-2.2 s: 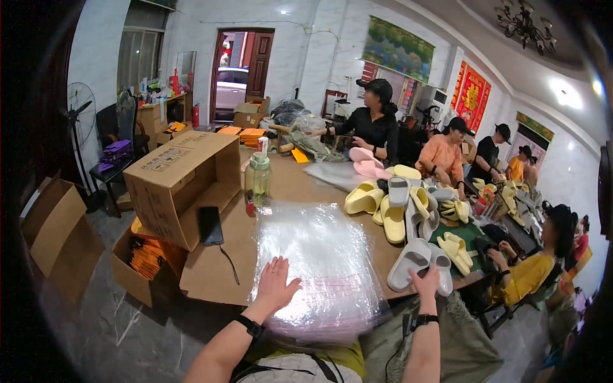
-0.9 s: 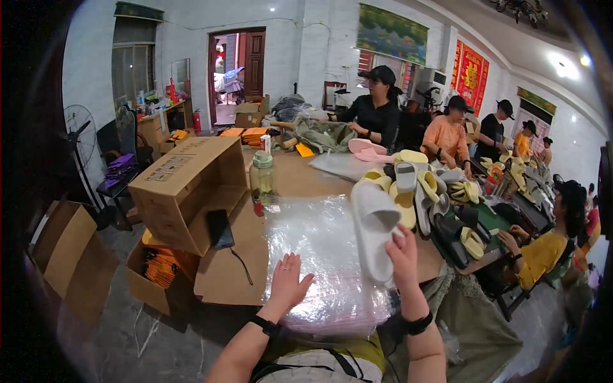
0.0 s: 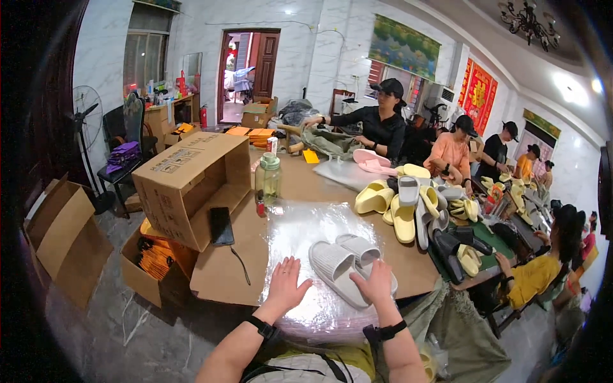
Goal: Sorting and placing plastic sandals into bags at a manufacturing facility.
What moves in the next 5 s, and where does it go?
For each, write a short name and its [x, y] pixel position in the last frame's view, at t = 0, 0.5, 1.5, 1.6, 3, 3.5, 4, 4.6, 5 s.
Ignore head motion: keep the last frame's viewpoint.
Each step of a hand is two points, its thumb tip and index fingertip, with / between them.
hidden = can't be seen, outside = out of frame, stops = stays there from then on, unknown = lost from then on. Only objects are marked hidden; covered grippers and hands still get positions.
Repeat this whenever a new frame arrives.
pair of light gray sandals: [349, 268] [343, 268] [332, 277] [332, 276] [403, 307] [395, 312] [351, 332] [395, 319] [373, 323]
left hand: [309, 281]/[296, 261] [310, 282]/[297, 261] [303, 282]/[294, 262] [304, 282]/[294, 261] [309, 305]/[313, 288] [312, 298]/[312, 293] [314, 288]/[318, 281] [317, 289]/[322, 287] [321, 293]/[322, 287]
right hand: [355, 275]/[371, 261] [350, 269]/[359, 268] [324, 280]/[340, 276] [325, 278]/[341, 276] [409, 317]/[413, 311] [402, 322]/[408, 315] [363, 345]/[369, 335] [403, 331]/[409, 328] [382, 338]/[388, 327]

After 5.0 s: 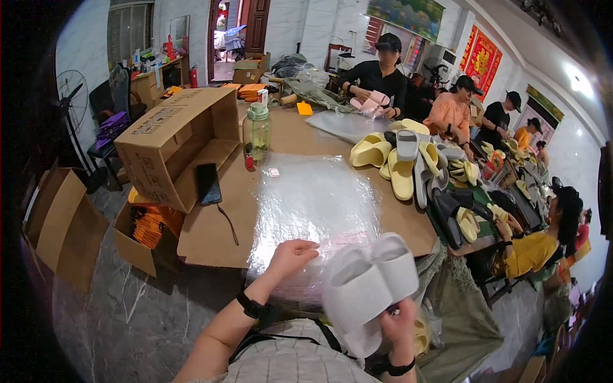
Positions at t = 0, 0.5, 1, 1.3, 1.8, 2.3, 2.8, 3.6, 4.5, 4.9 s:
pair of light gray sandals: [369, 287] [361, 284] [343, 257] [339, 214] [336, 226] [330, 217] [340, 243] [421, 324] hidden hidden
clear plastic bag: [314, 222] [315, 221] [322, 225] [324, 225] [323, 227] [321, 223] [337, 236] [423, 328] hidden hidden
left hand: [314, 252]/[315, 246] [323, 259]/[330, 245] [343, 292]/[360, 277] [345, 300]/[363, 282] [303, 234]/[295, 212] [303, 243]/[294, 218] [296, 243]/[285, 216] [290, 241]/[281, 216] [297, 245]/[285, 219] [298, 246]/[285, 219]
right hand: [378, 304]/[384, 292] [357, 299]/[368, 295] [349, 274]/[358, 274] [340, 227]/[351, 220] [352, 288]/[352, 282] [325, 216]/[341, 219] [350, 246]/[355, 250] [423, 317]/[425, 320] [431, 233]/[437, 229] [423, 239]/[426, 231]

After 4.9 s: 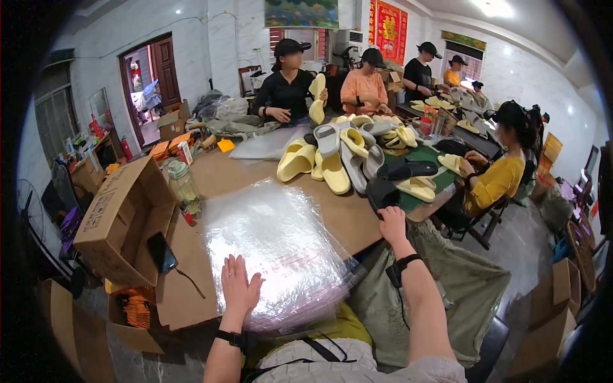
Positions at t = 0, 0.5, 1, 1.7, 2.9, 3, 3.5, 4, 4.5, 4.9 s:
pair of black sandals: [391, 186] [390, 184] [288, 198] [271, 250] [270, 254] [269, 255] [268, 254] [286, 247] [289, 255] [289, 254]
left hand: [259, 278]/[237, 258] [260, 277]/[239, 258] [260, 276]/[240, 258] [260, 280]/[253, 261] [258, 279]/[250, 263] [258, 278]/[249, 262] [259, 279]/[251, 261] [263, 278]/[244, 261] stops
right hand: [381, 220]/[380, 212] [377, 212]/[387, 203] [294, 233]/[303, 213] [287, 285]/[283, 261] [272, 246]/[280, 241] [272, 247]/[280, 240] [266, 258]/[276, 247] [286, 244]/[296, 241] [285, 250]/[297, 245] [286, 250]/[298, 245]

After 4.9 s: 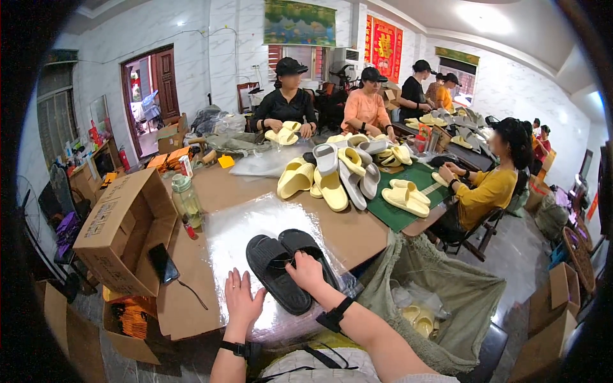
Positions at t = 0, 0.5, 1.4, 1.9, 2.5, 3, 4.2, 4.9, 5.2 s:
pair of black sandals: [290, 267] [290, 268] [290, 268] [290, 268] [290, 268] [290, 268] [330, 289] [341, 291] [333, 299]
clear plastic bag: [274, 263] [274, 263] [274, 263] [274, 263] [274, 263] [274, 263] [274, 263] [265, 267] [262, 268]
right hand: [287, 264]/[298, 260] [287, 264]/[297, 259] [287, 265]/[298, 259] [287, 264]/[298, 259] [287, 265]/[298, 260] [287, 264]/[298, 260] [339, 289]/[345, 288] [353, 296]/[359, 294] [349, 306]/[353, 296]

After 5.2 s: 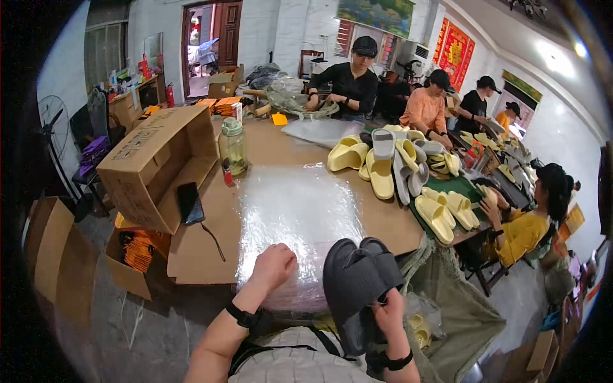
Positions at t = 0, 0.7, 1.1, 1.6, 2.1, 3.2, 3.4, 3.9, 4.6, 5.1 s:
pair of black sandals: [360, 285] [329, 276] [317, 231] [316, 237] [313, 231] [438, 317] [433, 311] [433, 311] [433, 311] hidden
pair of pale yellow sandals: [435, 214] [435, 214] [435, 214] [435, 214] [435, 214] [435, 214] [435, 214] [438, 213] [400, 229] [389, 234]
clear plastic bag: [299, 235] [301, 231] [307, 232] [306, 237] [306, 235] [435, 320] [429, 313] [429, 313] [429, 313] hidden
left hand: [293, 261]/[293, 261] [316, 276]/[319, 270] [320, 291]/[325, 284] [276, 243]/[266, 223] [279, 250]/[263, 226] [281, 267]/[267, 233] [278, 254]/[268, 233] [278, 270]/[276, 254] [288, 270]/[285, 251] [291, 272]/[286, 252]
right hand: [369, 296]/[376, 288] [333, 283]/[344, 279] [313, 232]/[326, 229] [330, 291]/[330, 287] [309, 227]/[324, 227] [447, 313]/[451, 321] [436, 306]/[443, 309] [430, 238]/[442, 229] [376, 257]/[380, 253] [394, 239]/[405, 234]

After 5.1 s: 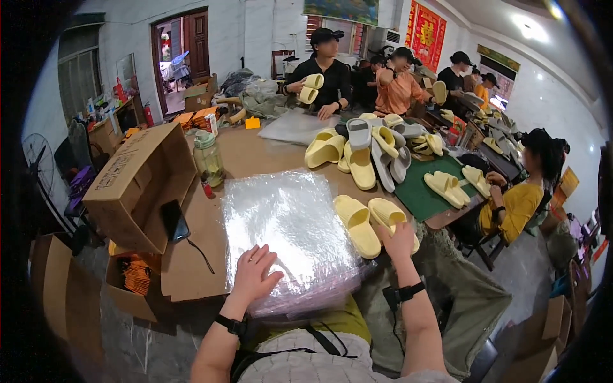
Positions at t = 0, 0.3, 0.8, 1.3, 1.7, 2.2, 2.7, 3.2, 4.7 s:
pair of pale yellow sandals: [374, 224] [364, 219] [388, 235] [352, 284] [349, 288] [337, 295] [320, 309] [324, 299] [318, 292]
left hand: [280, 275]/[273, 256] [281, 275]/[274, 256] [281, 278]/[279, 256] [293, 281]/[288, 260] [287, 262]/[287, 255] [293, 272]/[291, 259] [279, 253]/[285, 253] [278, 255]/[285, 253] [295, 271]/[304, 258]
right hand: [382, 228]/[392, 221] [359, 218]/[370, 214] [396, 238]/[399, 236] [374, 285]/[371, 272] [369, 292]/[370, 277] [363, 301]/[361, 288] [346, 315]/[344, 305] [349, 307]/[348, 294] [336, 292]/[340, 286]

